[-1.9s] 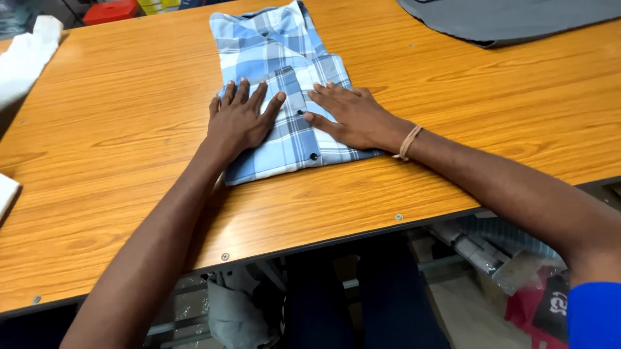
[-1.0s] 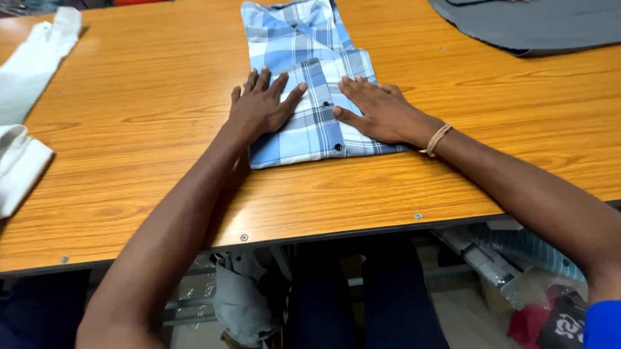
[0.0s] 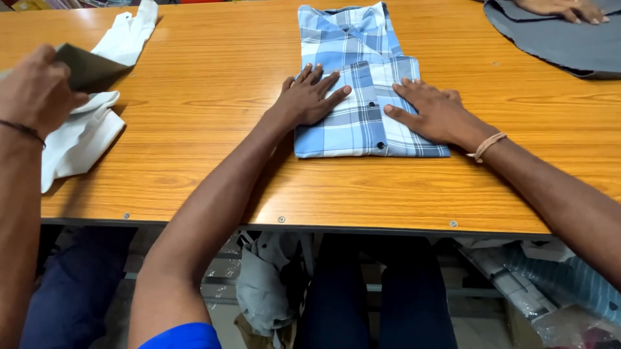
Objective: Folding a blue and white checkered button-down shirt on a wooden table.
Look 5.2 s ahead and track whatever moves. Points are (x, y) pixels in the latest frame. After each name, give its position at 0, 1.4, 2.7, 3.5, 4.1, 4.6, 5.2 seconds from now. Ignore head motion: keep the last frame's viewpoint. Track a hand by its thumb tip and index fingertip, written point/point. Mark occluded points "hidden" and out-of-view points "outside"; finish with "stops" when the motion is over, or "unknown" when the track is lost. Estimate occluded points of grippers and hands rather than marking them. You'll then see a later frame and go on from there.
blue and white checkered shirt: (359, 85) (358, 68) (362, 79) (370, 73) (373, 78) (374, 79) (370, 88)
left hand: (348, 92)/(336, 71) (338, 73)/(335, 76) (323, 72)/(322, 77) (329, 69)/(302, 56) (324, 71)/(304, 55) (325, 83)/(313, 62) (335, 90)/(314, 69)
right hand: (390, 113)/(398, 87) (407, 99)/(404, 98) (420, 65)/(412, 78) (423, 80)/(434, 67) (428, 87)/(439, 47) (427, 86)/(447, 46) (422, 96)/(427, 80)

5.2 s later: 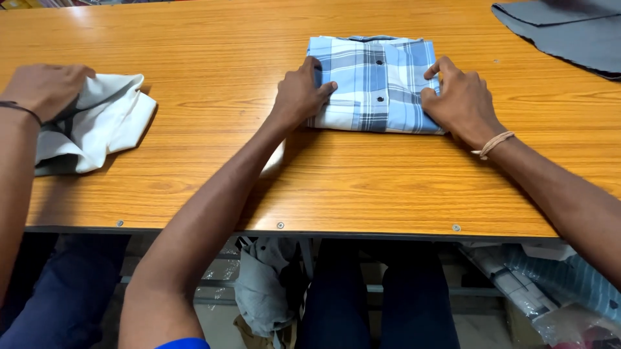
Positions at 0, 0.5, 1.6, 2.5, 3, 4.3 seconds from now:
blue and white checkered shirt: (374, 84) (372, 85) (376, 115) (381, 118) (385, 109) (384, 92)
left hand: (337, 86)/(316, 63) (379, 108)/(372, 69) (377, 109)/(370, 73) (329, 67)/(317, 63) (324, 54)/(312, 51) (332, 68)/(328, 34)
right hand: (427, 94)/(433, 77) (381, 120)/(378, 86) (380, 116)/(377, 83) (429, 88)/(431, 70) (432, 86)/(444, 58) (435, 64)/(440, 20)

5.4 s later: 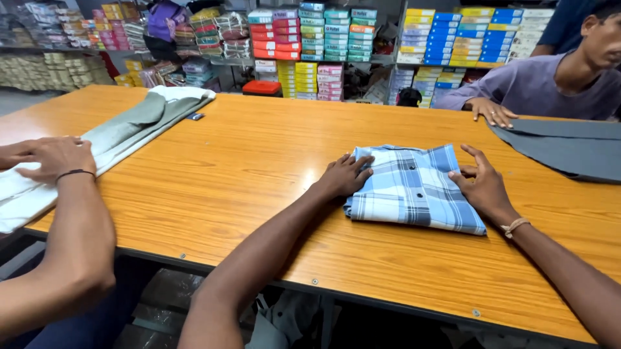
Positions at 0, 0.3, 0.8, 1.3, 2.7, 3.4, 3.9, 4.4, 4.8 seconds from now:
blue and white checkered shirt: (410, 188) (412, 188) (412, 190) (421, 191) (422, 212) (427, 208) stops
left hand: (372, 171)/(372, 156) (373, 171)/(373, 156) (369, 173)/(367, 158) (379, 174)/(375, 155) (366, 183)/(371, 163) (371, 183)/(362, 181) (367, 200)/(381, 162) (369, 199)/(383, 172) (360, 199)/(377, 183)
right hand: (450, 175)/(465, 146) (450, 175)/(460, 152) (445, 164)/(450, 145) (450, 172)/(456, 151) (395, 230)/(387, 192) (398, 217)/(397, 185) stops

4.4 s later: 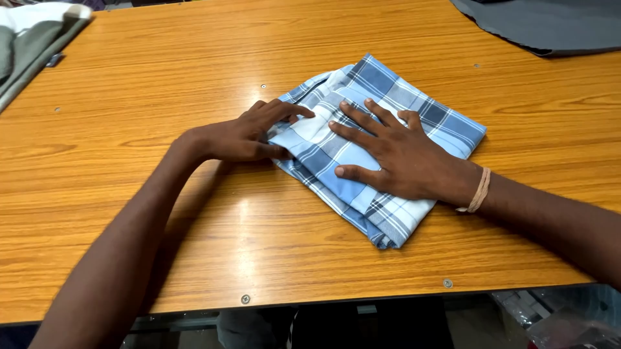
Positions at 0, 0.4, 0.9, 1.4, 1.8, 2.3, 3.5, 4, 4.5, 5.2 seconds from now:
left hand: (295, 155)/(310, 111) (284, 157)/(304, 128) (320, 189)/(341, 156) outside/(0, 144) outside outside outside outside (55, 132)/(60, 114) (52, 113)/(67, 84)

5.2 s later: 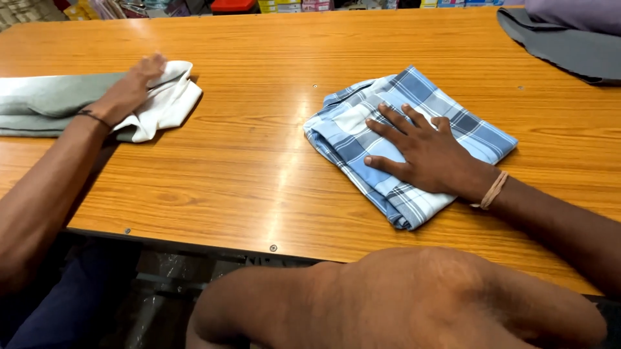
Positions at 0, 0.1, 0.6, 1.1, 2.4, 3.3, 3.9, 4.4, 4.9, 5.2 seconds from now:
blue and white checkered shirt: (408, 143) (408, 143) (408, 143) (408, 143) (409, 143) (415, 139) (407, 170) (406, 167) (402, 163) (400, 157)
left hand: (154, 92)/(168, 71) (136, 80)/(144, 62) (540, 310)/(572, 290) (534, 261)/(606, 249) (355, 129)/(368, 108) (373, 139)/(368, 98) (371, 126)/(357, 111) (365, 111)/(355, 109) (359, 105)/(352, 101) (355, 108)/(348, 100)
right hand: (372, 164)/(372, 121) (374, 166)/(373, 122) (378, 167)/(376, 123) (376, 168)/(375, 125) (398, 140)/(421, 92) (380, 151)/(385, 107) (411, 103)/(403, 121) (426, 97)/(430, 86) (437, 81)/(443, 81) (430, 99)/(442, 88)

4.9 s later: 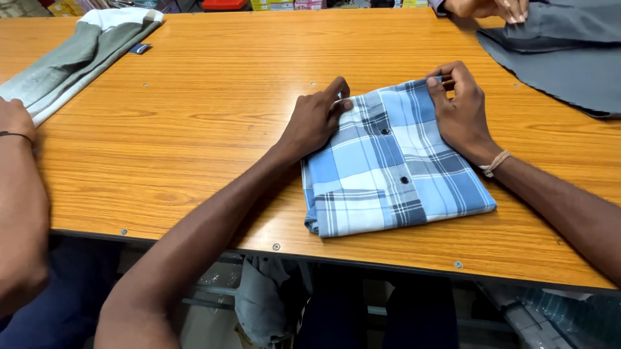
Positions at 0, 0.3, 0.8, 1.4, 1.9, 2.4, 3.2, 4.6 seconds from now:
blue and white checkered shirt: (393, 160) (390, 154) (394, 160) (390, 159) (388, 153) (387, 149) (372, 155) (374, 153)
left hand: (351, 102)/(343, 97) (347, 104)/(339, 96) (352, 116)/(346, 88) (353, 119)/(340, 86) (338, 105)/(310, 98) (331, 86)/(309, 92) (373, 124)/(370, 117) (374, 126)/(372, 115)
right hand: (428, 79)/(434, 79) (420, 98)/(432, 87) (415, 123)/(421, 84) (414, 125)/(423, 91) (413, 124)/(427, 84) (419, 120)/(451, 55) (425, 104)/(433, 89) (406, 131)/(416, 115)

